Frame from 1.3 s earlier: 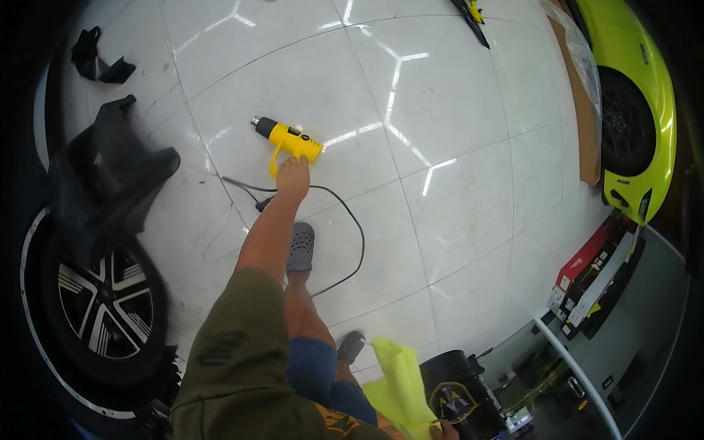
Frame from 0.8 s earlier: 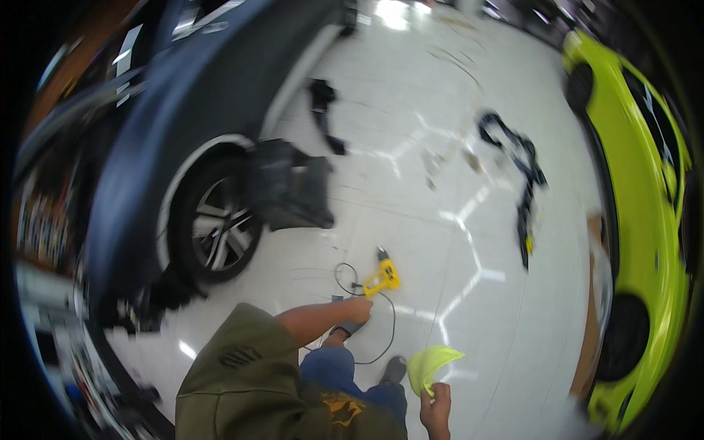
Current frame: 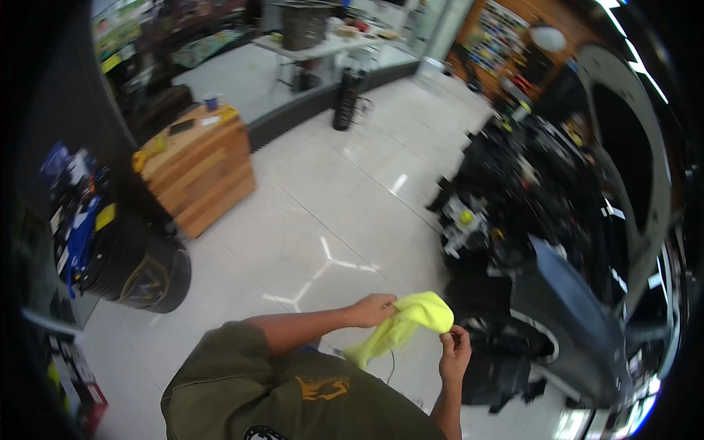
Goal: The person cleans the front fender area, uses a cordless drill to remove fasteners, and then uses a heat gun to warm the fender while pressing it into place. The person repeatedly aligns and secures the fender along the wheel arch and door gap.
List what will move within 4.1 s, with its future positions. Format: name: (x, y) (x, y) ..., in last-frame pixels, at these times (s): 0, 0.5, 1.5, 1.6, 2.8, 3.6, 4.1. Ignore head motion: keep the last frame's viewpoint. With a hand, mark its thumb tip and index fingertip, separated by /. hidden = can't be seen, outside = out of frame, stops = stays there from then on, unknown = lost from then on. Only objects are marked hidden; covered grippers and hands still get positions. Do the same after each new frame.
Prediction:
neon yellow microfiber cloth: (407, 320) (241, 156) hidden hidden hidden hidden hidden
left hand: (394, 310)/(395, 309) (218, 139)/(217, 134) (310, 176)/(309, 176) (319, 172)/(319, 172) (417, 144)/(419, 146) (403, 174)/(402, 175) (375, 147)/(372, 152)
right hand: (445, 335)/(448, 329) (376, 239)/(376, 234) (421, 131)/(427, 132) (424, 134)/(431, 136) (509, 48)/(512, 51) (505, 171)/(516, 179) (431, 154)/(435, 160)

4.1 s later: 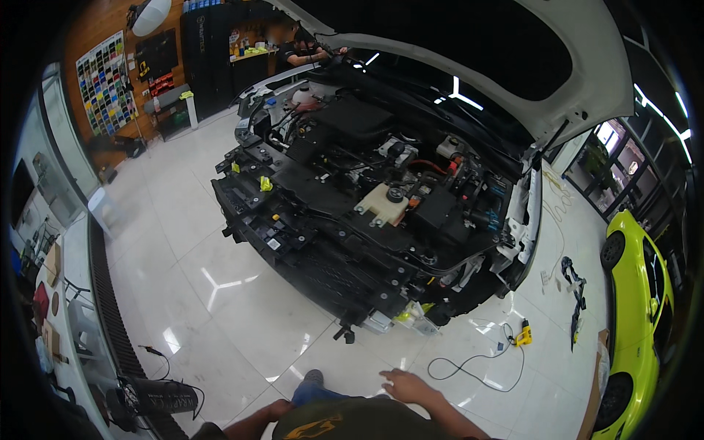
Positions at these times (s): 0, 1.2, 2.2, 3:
left hand: (296, 414)/(296, 411) (344, 438)/(341, 432) (491, 364)/(488, 358) (517, 334)/(507, 336)
right hand: (385, 386)/(383, 374) outside (515, 438)/(513, 437) (583, 337)/(581, 337)

